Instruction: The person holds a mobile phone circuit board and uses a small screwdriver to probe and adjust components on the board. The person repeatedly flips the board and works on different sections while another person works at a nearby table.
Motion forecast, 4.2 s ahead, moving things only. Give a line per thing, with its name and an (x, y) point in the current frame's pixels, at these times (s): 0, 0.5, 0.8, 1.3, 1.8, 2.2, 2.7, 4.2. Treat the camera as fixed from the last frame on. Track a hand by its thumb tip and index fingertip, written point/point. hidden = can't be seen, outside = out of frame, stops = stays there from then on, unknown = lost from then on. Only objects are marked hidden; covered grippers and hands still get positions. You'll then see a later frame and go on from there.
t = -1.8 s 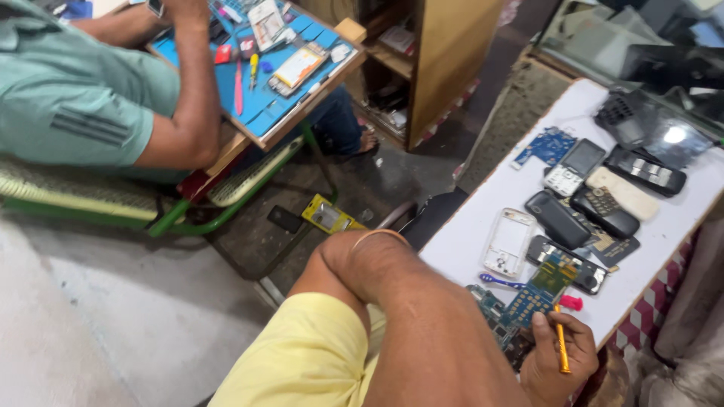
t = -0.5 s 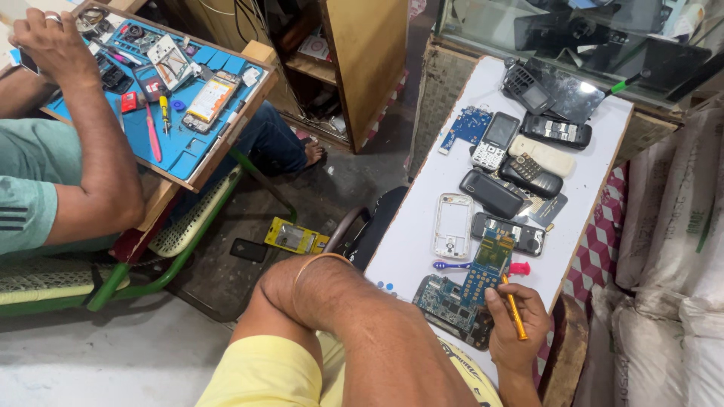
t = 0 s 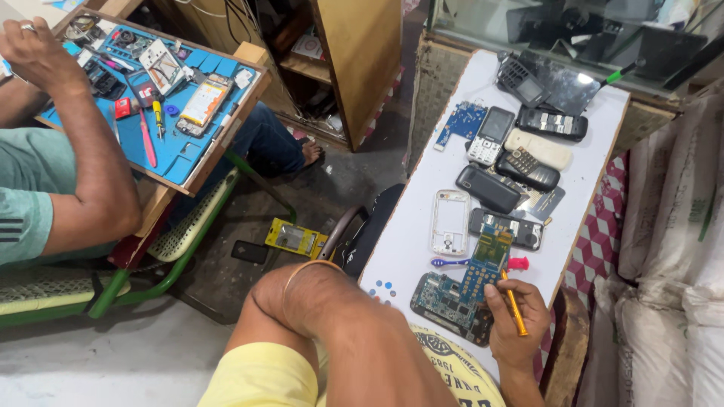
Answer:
blue keypad circuit board with yellow film: (485, 263) (482, 262) (475, 255) (459, 232) (470, 250) (468, 256) (464, 261) (460, 258)
small orange screwdriver: (515, 305) (509, 302) (505, 294) (500, 308) (498, 305) (498, 306) (491, 307) (501, 307)
right hand: (491, 291)/(502, 284) (487, 287)/(497, 282) (488, 287)/(494, 279) (494, 299)/(484, 284) (486, 290)/(483, 281) (481, 294)/(479, 286) (475, 296)/(473, 287) (494, 300)/(488, 287)

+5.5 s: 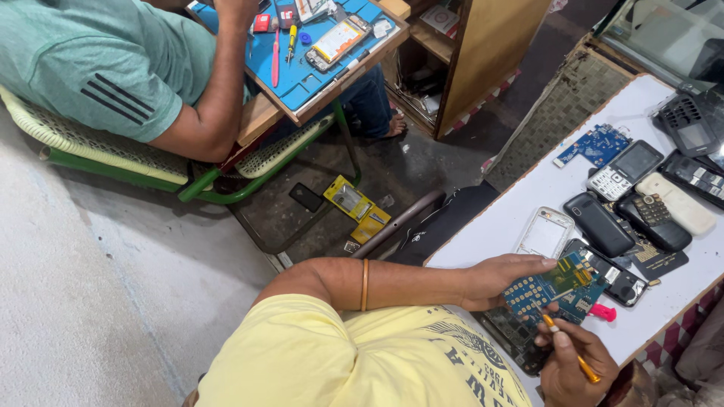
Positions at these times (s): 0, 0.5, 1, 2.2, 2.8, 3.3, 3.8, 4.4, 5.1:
blue keypad circuit board with yellow film: (549, 285) (547, 288) (545, 287) (546, 265) (549, 283) (553, 285) (551, 283) (547, 270) (548, 275)
small orange screwdriver: (568, 346) (564, 347) (557, 345) (554, 343) (557, 340) (557, 332) (541, 337) (556, 340) (546, 339)
left hand: (550, 261)/(563, 278) (551, 264)/(563, 282) (549, 259)/(565, 281) (546, 237)/(561, 256) (550, 256)/(565, 272) (554, 260)/(564, 279) (553, 259)/(564, 276) (547, 243)/(560, 265) (551, 250)/(562, 268)
right hand: (565, 334)/(559, 326) (559, 334)/(555, 324) (549, 331)/(548, 321) (544, 334)/(548, 321) (545, 329)/(548, 317) (547, 324)/(552, 309) (532, 328)/(534, 316) (545, 328)/(547, 317) (535, 329)/(537, 318)

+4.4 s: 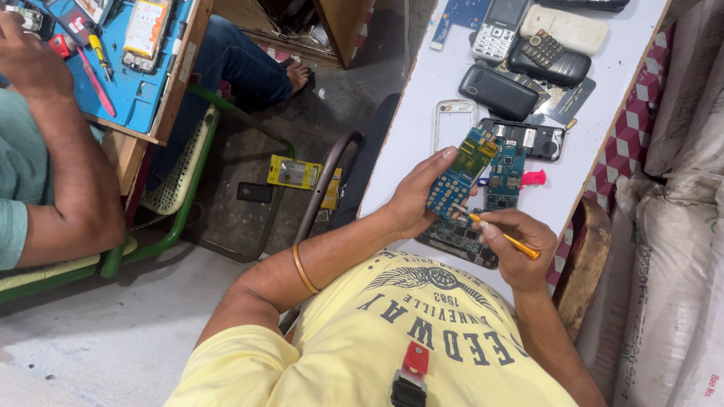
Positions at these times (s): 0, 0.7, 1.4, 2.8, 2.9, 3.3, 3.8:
blue keypad circuit board with yellow film: (463, 174) (467, 179) (480, 192) (518, 193) (517, 194) (519, 191) (531, 186)
small orange screwdriver: (502, 234) (492, 238) (541, 222) (547, 234) (549, 234) (544, 231) (558, 228)
left hand: (449, 148)/(475, 162) (456, 154)/(478, 164) (477, 180)/(490, 177) (485, 203)/(498, 186) (486, 205)/(499, 186) (483, 208)/(499, 183) (482, 225)/(493, 184)
right hand: (488, 228)/(486, 216) (479, 234)/(477, 223) (538, 210)/(531, 199) (529, 217)/(520, 204) (529, 216)/(522, 204) (527, 220)/(523, 203) (537, 218)/(537, 201)

